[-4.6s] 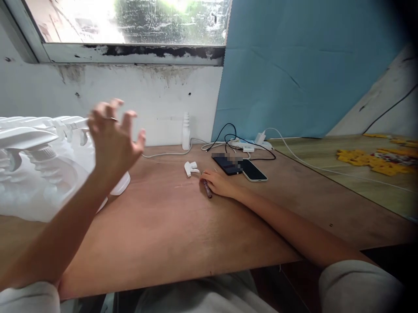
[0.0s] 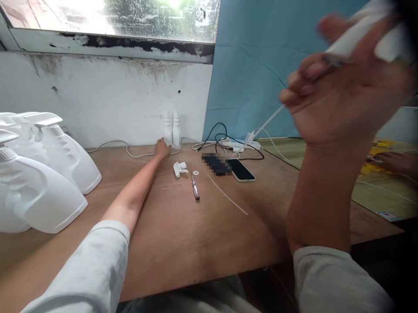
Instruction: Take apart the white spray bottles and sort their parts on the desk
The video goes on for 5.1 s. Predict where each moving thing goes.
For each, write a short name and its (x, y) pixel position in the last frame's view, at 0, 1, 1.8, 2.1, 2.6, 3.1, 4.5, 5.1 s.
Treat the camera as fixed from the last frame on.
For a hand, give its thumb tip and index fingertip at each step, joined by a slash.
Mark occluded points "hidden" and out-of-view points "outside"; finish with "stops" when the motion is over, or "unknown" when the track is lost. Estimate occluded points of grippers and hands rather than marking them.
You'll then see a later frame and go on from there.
small screwdriver: (195, 189) (195, 189) (198, 191) (193, 208) (196, 197) (196, 197) (194, 196) (191, 212)
white trigger spray head: (369, 33) (161, 190) (162, 192) (165, 193) (164, 195) (163, 194) stops
thin white dip tube: (274, 115) (226, 200) stops
left hand: (174, 145)/(167, 138) (164, 181)/(172, 185) (166, 181)/(169, 189) (169, 182)/(169, 191) (168, 184)/(168, 192) (167, 182)/(169, 190) (164, 180)/(170, 186) (165, 180)/(171, 187)

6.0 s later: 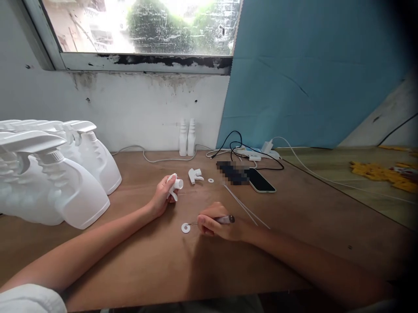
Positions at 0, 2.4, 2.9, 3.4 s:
small screwdriver: (217, 221) (216, 194) (217, 193) hidden
small white ring gasket: (186, 228) (207, 184) stops
right hand: (200, 217)/(209, 234) (220, 190)/(212, 189) (220, 188)/(212, 188) (181, 197)/(168, 174)

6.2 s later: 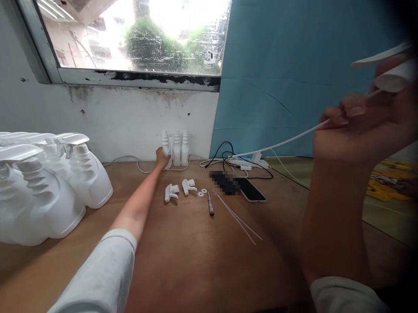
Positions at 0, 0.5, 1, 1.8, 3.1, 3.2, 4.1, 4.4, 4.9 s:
small screwdriver: (210, 205) (210, 205) (210, 205) (210, 205) (210, 205) (210, 205) (211, 218) (206, 236) (204, 237)
white trigger spray head: hidden hidden hidden (291, 89) (173, 217) (172, 217) (171, 219) (173, 219) (175, 219)
thin white dip tube: hidden hidden hidden (273, 165) (244, 227) stops
left hand: (170, 153)/(165, 147) (168, 164)/(164, 159) (169, 170)/(166, 165) (171, 170)/(168, 165) (178, 213)/(180, 217) (175, 209)/(179, 214) (176, 207)/(176, 217) stops

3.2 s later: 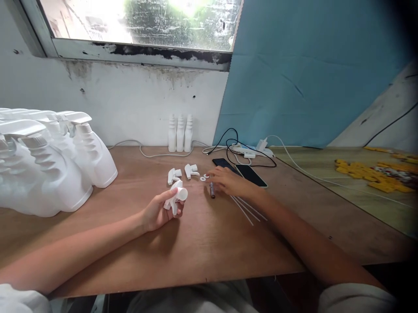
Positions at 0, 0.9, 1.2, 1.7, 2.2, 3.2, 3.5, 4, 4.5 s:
small screwdriver: (212, 188) (214, 198) (208, 214) (206, 215) (213, 195) (206, 213) (205, 214) (204, 211) (218, 178)
white trigger spray head: (176, 197) (175, 199) (177, 199) (179, 199) (176, 199) (171, 194) (171, 194) (172, 193) (165, 179)
small white ring gasket: hidden hidden hidden hidden hidden hidden hidden (180, 184) (194, 177)
left hand: (179, 189)/(182, 194) (180, 188)/(180, 197) (181, 188)/(180, 197) (182, 188)/(180, 196) (180, 190)/(179, 197) (175, 184)/(179, 193) (175, 185)/(178, 194) (175, 184)/(176, 195) (165, 177)/(170, 179)
right hand: (217, 183)/(207, 184) (204, 201)/(207, 202) (200, 208)/(210, 219) (198, 205)/(208, 217) (202, 187)/(210, 198) (197, 218)/(190, 214) (197, 219)/(189, 214) (194, 212)/(189, 208) (210, 173)/(211, 182)

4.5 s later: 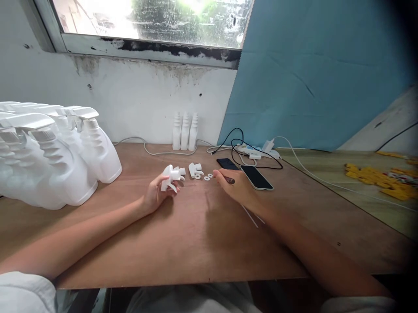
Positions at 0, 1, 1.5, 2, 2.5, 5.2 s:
small screwdriver: (223, 178) (221, 188) (221, 188) (221, 187) (224, 188) (224, 188)
white plastic bottle: (69, 173) (69, 173) (69, 173) (90, 182) (135, 201) (168, 132)
white trigger spray head: (31, 123) (31, 123) (31, 123) (66, 124) (123, 125) outside
left hand: (170, 175)/(174, 177) (163, 164)/(161, 157) unknown
right hand: (215, 173)/(216, 182) (231, 192)/(215, 183) (227, 188)/(214, 182) (228, 189)/(215, 183) (196, 179)/(187, 168) outside

